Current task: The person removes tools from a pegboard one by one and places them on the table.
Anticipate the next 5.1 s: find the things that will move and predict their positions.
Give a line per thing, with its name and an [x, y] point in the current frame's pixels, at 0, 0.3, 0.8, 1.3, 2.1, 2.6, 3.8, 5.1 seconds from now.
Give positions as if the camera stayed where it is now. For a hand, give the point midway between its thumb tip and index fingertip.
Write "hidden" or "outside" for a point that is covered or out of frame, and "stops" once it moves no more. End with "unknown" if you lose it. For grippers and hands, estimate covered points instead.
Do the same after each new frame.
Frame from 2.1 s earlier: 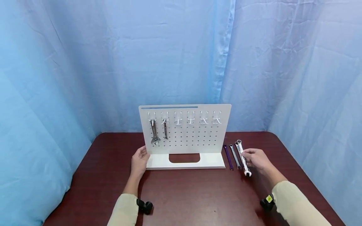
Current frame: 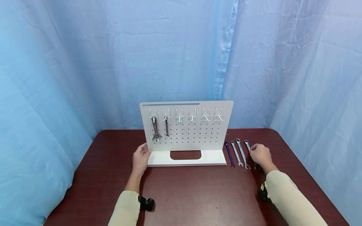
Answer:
small silver combination wrench: [167, 127] [167, 127] [167, 127] [167, 127] [167, 127] [167, 127] [163, 131] [163, 134]
right hand: [253, 150] [252, 150] [253, 147] [233, 140] [206, 136] [186, 131] [168, 132] [166, 135]

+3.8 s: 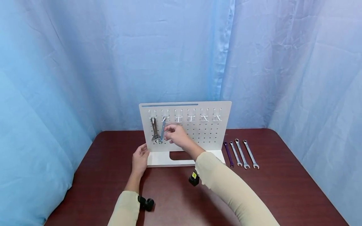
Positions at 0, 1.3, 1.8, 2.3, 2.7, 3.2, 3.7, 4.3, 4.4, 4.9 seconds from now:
small silver combination wrench: [163, 131] [163, 134] [162, 136] [162, 135] [171, 135] [192, 143] [209, 150] [231, 150] [234, 150] [246, 147]
right hand: [167, 133] [165, 136] [164, 136] [164, 135] [173, 137] [193, 143] [210, 149] [231, 149] [233, 149] [245, 147]

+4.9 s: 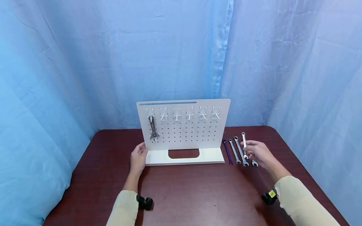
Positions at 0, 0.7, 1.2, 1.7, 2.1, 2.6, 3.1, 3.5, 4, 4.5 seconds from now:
small silver combination wrench: [245, 146] [256, 148] [257, 152] stops
right hand: [244, 145] [258, 148] [260, 152] [261, 154] [262, 154] [263, 151] [261, 150] [255, 145] [240, 141] [227, 140]

